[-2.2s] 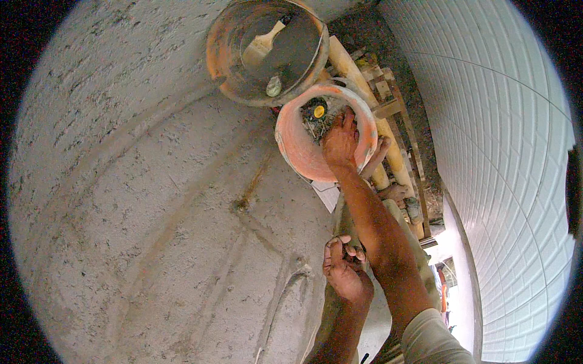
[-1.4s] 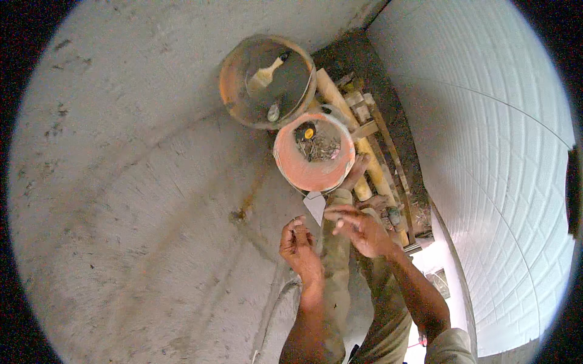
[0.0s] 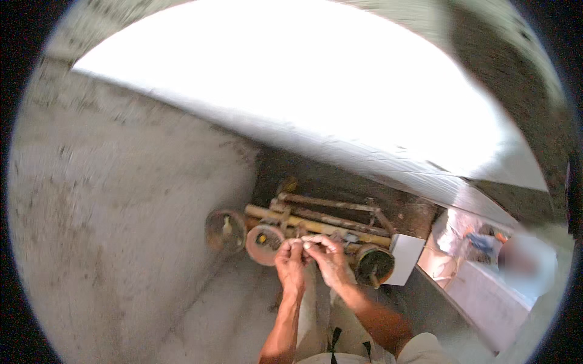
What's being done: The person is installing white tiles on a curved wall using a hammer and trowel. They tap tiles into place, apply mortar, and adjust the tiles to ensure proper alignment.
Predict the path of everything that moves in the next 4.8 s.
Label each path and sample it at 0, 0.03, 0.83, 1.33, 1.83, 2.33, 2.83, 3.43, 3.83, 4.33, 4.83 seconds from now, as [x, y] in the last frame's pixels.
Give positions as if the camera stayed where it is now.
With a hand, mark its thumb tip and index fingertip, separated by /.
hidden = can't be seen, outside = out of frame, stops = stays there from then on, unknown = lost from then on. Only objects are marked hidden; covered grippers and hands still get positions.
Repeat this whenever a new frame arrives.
small spacer nail: [302, 239] [307, 239] [495, 223] [506, 214] [505, 210] [506, 212] [506, 212] hidden hidden hidden hidden
small spacer nail: hidden hidden [357, 233] [357, 241] [352, 242] [373, 247] [386, 246] [439, 193] [440, 173] stops
left hand: [297, 240]/[304, 245] [301, 240]/[307, 246] [369, 241]/[363, 253] [370, 249]/[364, 259] [363, 251]/[362, 259] [389, 251]/[385, 260] [403, 253]/[400, 261] [375, 258]/[369, 258] [373, 260]/[360, 268] [367, 260]/[357, 260] [364, 262]/[355, 261]
right hand: [307, 246]/[303, 242] [310, 246]/[307, 241] [490, 223]/[487, 221] [498, 211]/[495, 210] [499, 207]/[496, 210] [452, 243]/[446, 240] [409, 255]/[405, 251] [457, 202]/[451, 203] [456, 182]/[450, 183] stops

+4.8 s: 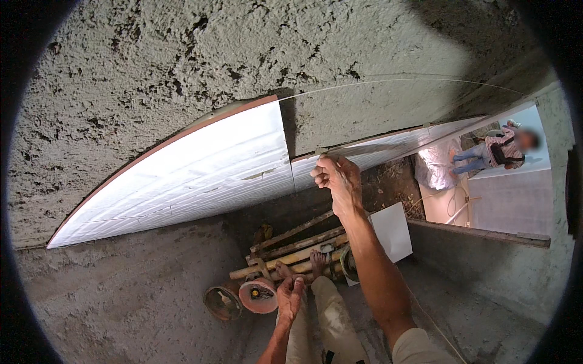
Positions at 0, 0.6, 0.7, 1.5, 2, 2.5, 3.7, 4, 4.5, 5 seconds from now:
left hand: [301, 278]/[303, 279] [292, 279]/[294, 286] [290, 280]/[291, 287] [266, 303]/[268, 307] [283, 295]/[284, 298] [275, 300]/[274, 303] [275, 291]/[275, 294] [282, 291]/[279, 294] [297, 285]/[293, 289] [292, 286]/[289, 290]
right hand: [322, 157]/[319, 164] [329, 200]/[324, 206] [329, 226]/[325, 230] [330, 302]/[329, 304] [338, 302]/[336, 302] [325, 298]/[323, 300] [314, 321]/[319, 319] [324, 319]/[323, 319] stops

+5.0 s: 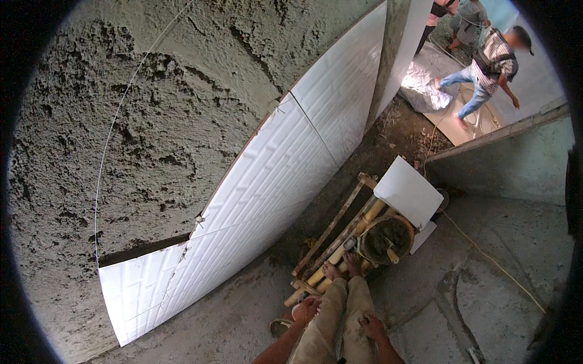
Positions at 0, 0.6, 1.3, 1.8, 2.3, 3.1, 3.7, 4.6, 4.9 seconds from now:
left hand: [319, 300]/[321, 303] [305, 308]/[296, 298] unknown
right hand: [361, 320]/[366, 315] [357, 324]/[362, 317] [360, 307]/[366, 306] [344, 291]/[349, 291] [350, 291]/[355, 292] [363, 299]/[363, 298] [372, 294]/[373, 293] [421, 224]/[425, 217] [418, 222]/[423, 212]

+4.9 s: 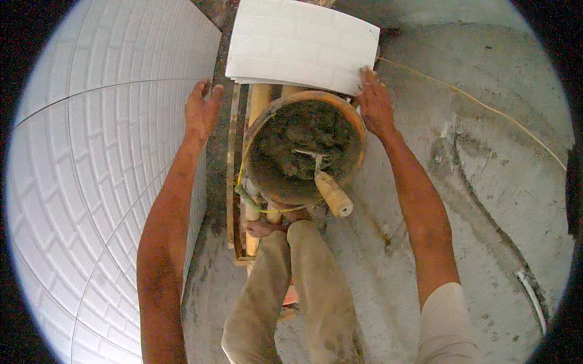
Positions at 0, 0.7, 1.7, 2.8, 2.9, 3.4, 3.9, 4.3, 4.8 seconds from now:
white ceramic tile with brown back: [303, 44] [303, 44] [315, 45] outside outside outside outside [230, 350] [231, 324]
trowel with wooden handle: [322, 180] [322, 180] [322, 180] [322, 180] [322, 180] [322, 180] [322, 180] [355, 142] [415, 193]
left hand: [219, 87]/[208, 80] [237, 77]/[218, 66] [249, 35]/[240, 46] [161, 229]/[218, 152] [182, 305]/[226, 212] outside outside outside outside
right hand: [359, 94]/[361, 72] [377, 104]/[387, 89] [377, 53]/[384, 63] outside outside outside outside [355, 168]/[365, 157] [426, 208]/[433, 194]

